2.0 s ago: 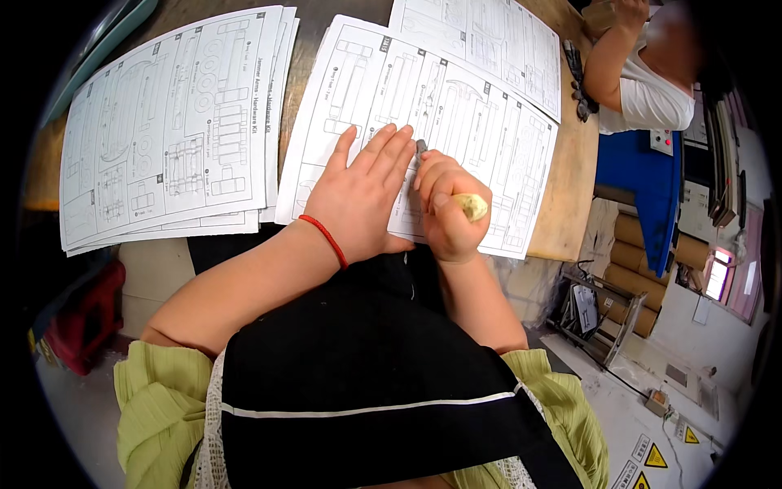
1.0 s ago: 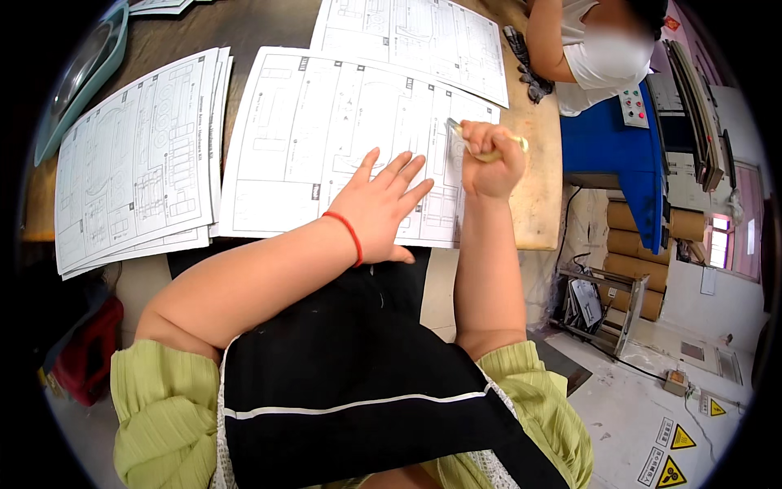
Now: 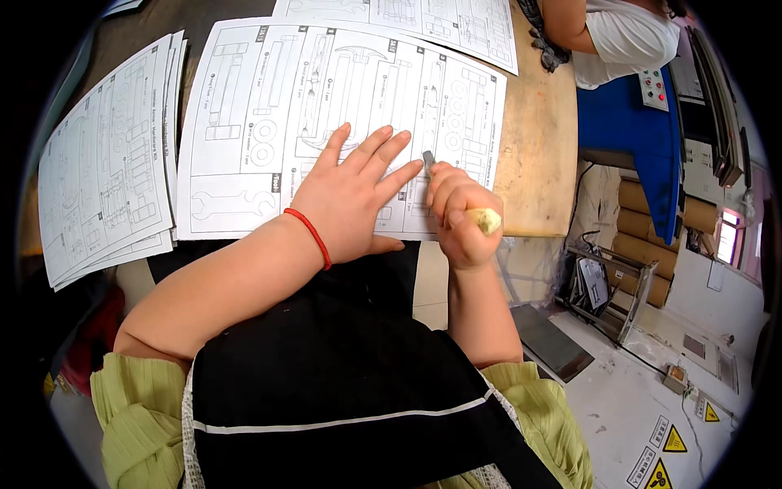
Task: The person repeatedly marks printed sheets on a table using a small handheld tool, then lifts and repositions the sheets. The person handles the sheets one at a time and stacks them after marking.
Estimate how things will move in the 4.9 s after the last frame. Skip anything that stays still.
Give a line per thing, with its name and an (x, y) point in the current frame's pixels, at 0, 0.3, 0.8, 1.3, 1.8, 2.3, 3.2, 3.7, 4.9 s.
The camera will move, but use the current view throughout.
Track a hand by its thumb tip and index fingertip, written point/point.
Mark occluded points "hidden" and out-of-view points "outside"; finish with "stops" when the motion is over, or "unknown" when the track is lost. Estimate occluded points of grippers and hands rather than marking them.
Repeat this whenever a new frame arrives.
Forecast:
metal chisel tool with yellow wrapped handle: (479, 216) (516, 223) (491, 231) (495, 236) (462, 264) (456, 252) (387, 282) (357, 223) (458, 245)
left hand: (394, 240)/(417, 161) (390, 237)/(418, 158) (390, 233)/(418, 157) (393, 235)/(416, 154) (393, 235)/(412, 155) (309, 233)/(311, 121) (302, 229)/(293, 131) (304, 229)/(294, 128) (186, 188)/(187, 177)
right hand: (449, 209)/(454, 222) (499, 222)/(493, 234) (466, 227)/(466, 237) (476, 237)/(469, 251) (430, 266)/(436, 269) (434, 256)/(431, 270) (352, 287)/(360, 294) (321, 222)/(326, 234) (447, 247)/(480, 216)

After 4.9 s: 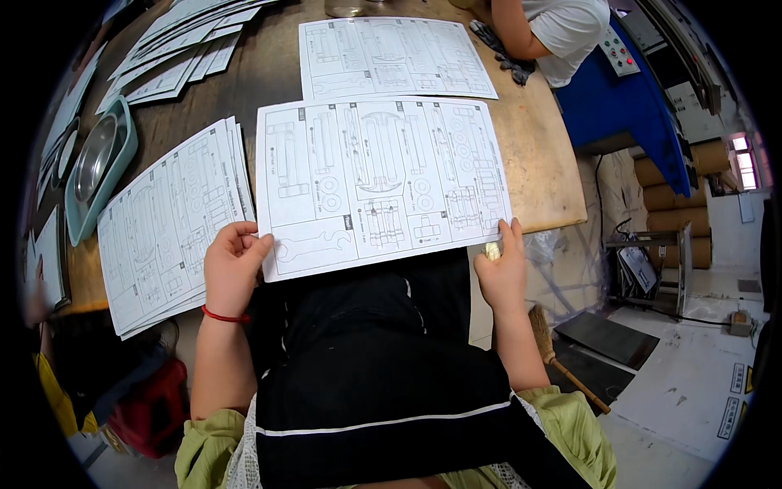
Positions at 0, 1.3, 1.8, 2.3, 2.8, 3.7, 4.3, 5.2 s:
metal chisel tool with yellow wrapped handle: (492, 251) (470, 250) (393, 122) (383, 140) (392, 219) (473, 113) (491, 192) (516, 217)
white printed diagram sheet: (384, 181) (178, 230) stops
left hand: (264, 238)/(260, 232) (269, 228)/(250, 188) (388, 265)/(362, 186) (388, 265)/(347, 184) (380, 261)/(347, 182) (442, 257)/(440, 190) stops
right hand: (484, 254)/(504, 223) (451, 258)/(443, 260) (391, 106)/(392, 125) (360, 150)/(365, 160) (371, 226)/(378, 234) (460, 112)/(465, 125) (468, 198)/(474, 206) (496, 219)/(497, 229)

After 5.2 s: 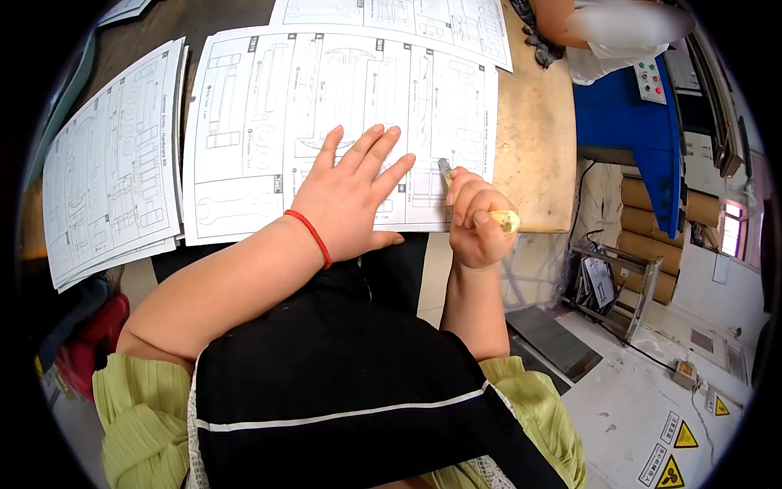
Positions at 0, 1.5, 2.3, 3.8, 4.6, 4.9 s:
metal chisel tool with yellow wrapped handle: (499, 218) (481, 258) (380, 227) (423, 283) (540, 321) (478, 265)
white printed diagram sheet: (345, 125) (345, 125) (345, 125) (345, 125) (337, 89) (345, 88)
left hand: (392, 233)/(410, 155) (373, 229)/(395, 144) (322, 229)/(313, 137) (272, 230)/(261, 160) (248, 191)/(204, 108) (222, 130)/(185, 70)
right hand: (473, 214)/(472, 225) (453, 263)/(455, 269) (345, 226)/(350, 235) (393, 286)/(394, 290) (510, 298)/(502, 293) (447, 248)/(444, 254)

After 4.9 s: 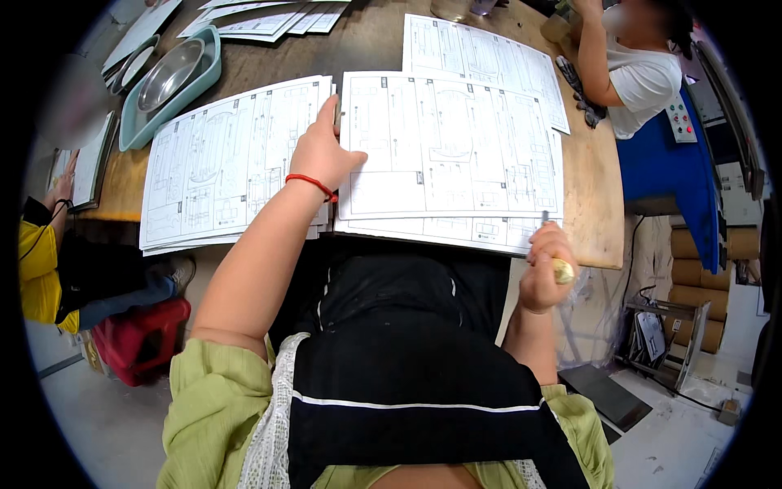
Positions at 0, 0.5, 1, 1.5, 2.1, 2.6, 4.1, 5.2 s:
metal chisel tool with yellow wrapped handle: (560, 267) (519, 255) (502, 254) (503, 253) (494, 254) (520, 146) (528, 202) (555, 177)
white printed diagram sheet: (455, 144) (368, 126) (254, 143) (251, 135) (218, 164) stops
left hand: (363, 159)/(331, 103) (250, 135)/(253, 129) (144, 172)/(160, 175) (140, 179)/(154, 178) (134, 168)/(124, 168) (439, 249)/(433, 165) (434, 249)/(430, 166) unknown
right hand: (538, 256)/(537, 260) (502, 247)/(503, 247) (489, 246)/(496, 249) (490, 246)/(495, 247) (483, 248)/(490, 249) (495, 140)/(492, 154) (519, 201)/(512, 216) (533, 178)/(533, 188)

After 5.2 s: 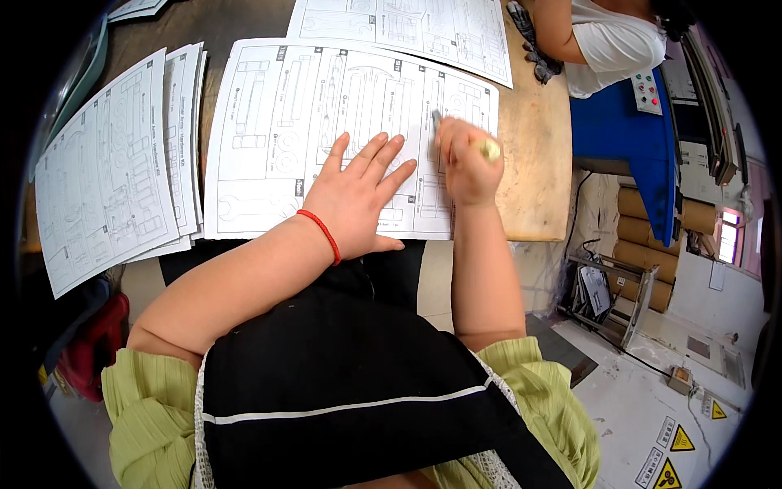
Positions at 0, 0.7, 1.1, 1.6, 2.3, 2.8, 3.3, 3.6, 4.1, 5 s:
metal chisel tool with yellow wrapped handle: (484, 147) (504, 230) (487, 230) (494, 244) (465, 284) (432, 240) (392, 233) (401, 277) (381, 218) (487, 227)
right hand: (454, 147)/(454, 159) (489, 229)/(485, 240) (465, 226)/(465, 237) (471, 245)/(469, 253) (438, 282)/(443, 286) (405, 246)/(405, 257) (360, 232)/(365, 240) (367, 280)/(375, 287) (350, 221)/(355, 232) (482, 227)/(499, 214)

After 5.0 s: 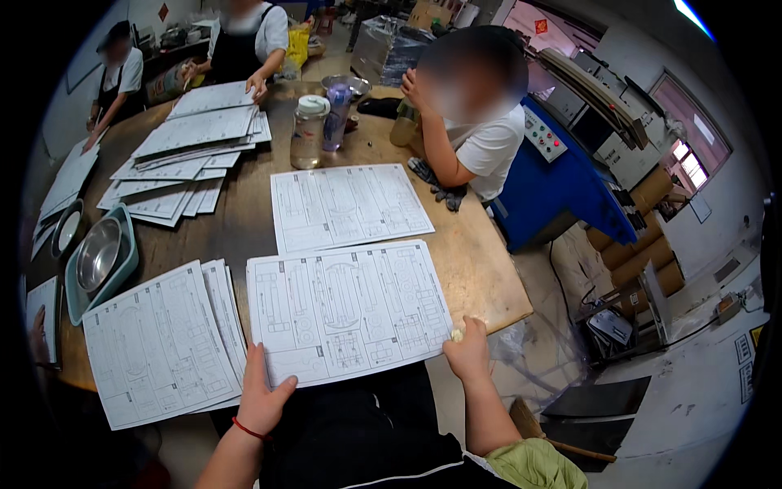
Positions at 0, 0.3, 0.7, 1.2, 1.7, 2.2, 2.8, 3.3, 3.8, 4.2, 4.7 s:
metal chisel tool with yellow wrapped handle: (457, 335) (452, 341) (458, 329) (440, 324) (422, 336) (408, 357) (346, 256) (348, 294) (373, 317) (417, 285) (408, 251)
white printed diagram sheet: (349, 313) (347, 312) (319, 303) (159, 358) (165, 341) stops
left hand: (290, 382)/(259, 345) (274, 369)/(256, 340) (228, 357)/(227, 344) (105, 396)/(99, 402) (134, 349)/(111, 333) (303, 343)/(278, 311) (362, 370)/(330, 316) (361, 369)/(321, 315) (355, 371)/(318, 314) (399, 353)/(372, 299) (398, 361)/(376, 303)
right hand: (453, 337)/(462, 322) (443, 347)/(450, 330) (448, 339)/(452, 318) (434, 333)/(431, 308) (409, 341)/(399, 315) (394, 368)/(388, 365) (337, 250)/(343, 262) (331, 306)/(340, 314) (364, 322)/(369, 334) (414, 273)/(418, 287) (399, 249)/(403, 260)

